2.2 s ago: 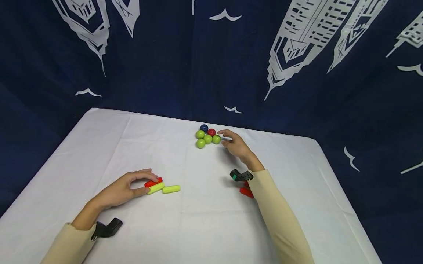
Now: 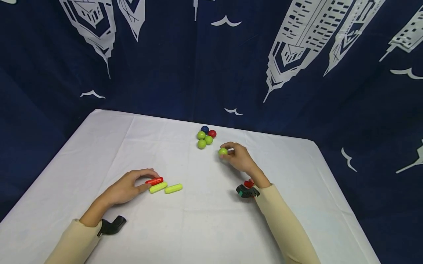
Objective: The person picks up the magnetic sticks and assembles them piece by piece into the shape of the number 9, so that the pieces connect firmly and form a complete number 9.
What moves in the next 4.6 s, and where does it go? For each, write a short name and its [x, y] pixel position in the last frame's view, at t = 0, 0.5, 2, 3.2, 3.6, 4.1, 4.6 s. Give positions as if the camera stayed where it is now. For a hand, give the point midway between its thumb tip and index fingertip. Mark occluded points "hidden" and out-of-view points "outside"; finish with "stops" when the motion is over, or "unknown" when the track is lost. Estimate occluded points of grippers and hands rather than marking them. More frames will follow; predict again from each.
red magnetic stick: [155, 181] [155, 182] [204, 168] [213, 177] stops
green magnetic ball: [223, 153] [225, 171] [226, 178] stops
left hand: [160, 182] [160, 182] [207, 170] [217, 177] stops
right hand: [225, 152] [226, 173] [227, 181] stops

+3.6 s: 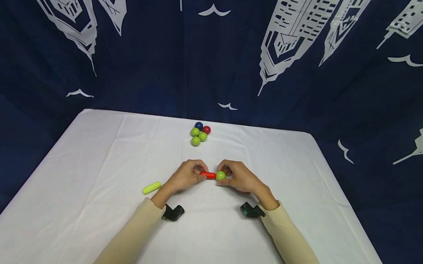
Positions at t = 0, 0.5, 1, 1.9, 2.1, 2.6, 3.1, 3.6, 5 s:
green magnetic ball: [196, 141] [196, 141] [196, 141] [196, 141] [196, 141] [196, 144] [196, 150] [194, 161] [197, 171]
left hand: [211, 175] [211, 176] [210, 174] [199, 142] [200, 141] [201, 144] [201, 150] [199, 162] [203, 171]

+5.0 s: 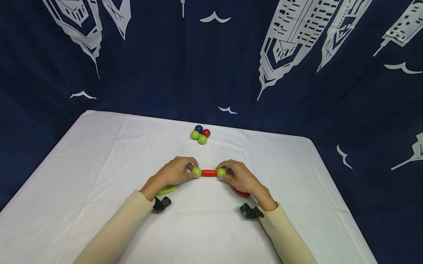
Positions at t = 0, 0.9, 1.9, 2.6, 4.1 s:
yellow-green magnetic stick: hidden hidden [152, 188] [152, 187] [188, 182]
left hand: [202, 173] [198, 173] [160, 188] [159, 187] [196, 175]

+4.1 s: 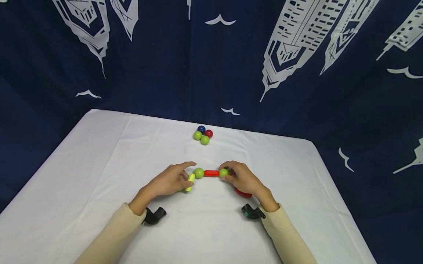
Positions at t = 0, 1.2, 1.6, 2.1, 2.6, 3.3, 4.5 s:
yellow-green magnetic stick: [190, 182] [196, 186] stops

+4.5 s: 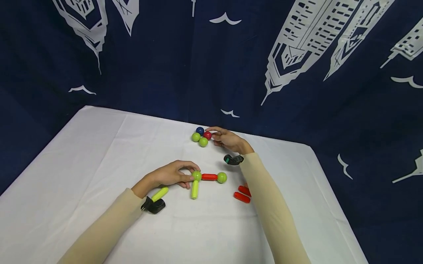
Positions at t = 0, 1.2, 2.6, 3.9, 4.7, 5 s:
red magnetic ball: [208, 136] [219, 142] [198, 204] [193, 203] stops
right hand: [214, 135] [223, 141] [200, 205] [199, 206] [218, 199] [234, 193]

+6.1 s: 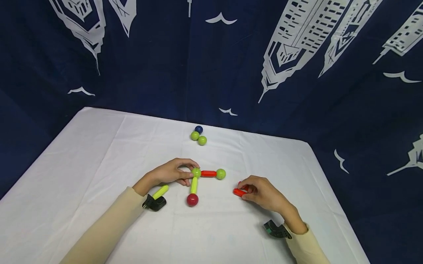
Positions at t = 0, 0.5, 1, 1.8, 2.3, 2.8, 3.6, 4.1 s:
red magnetic stick: [241, 193] [240, 193] [240, 193] [231, 194] [216, 198] [209, 202] stops
right hand: [244, 194] [243, 194] [242, 194] [231, 197] [216, 200] [209, 204] stops

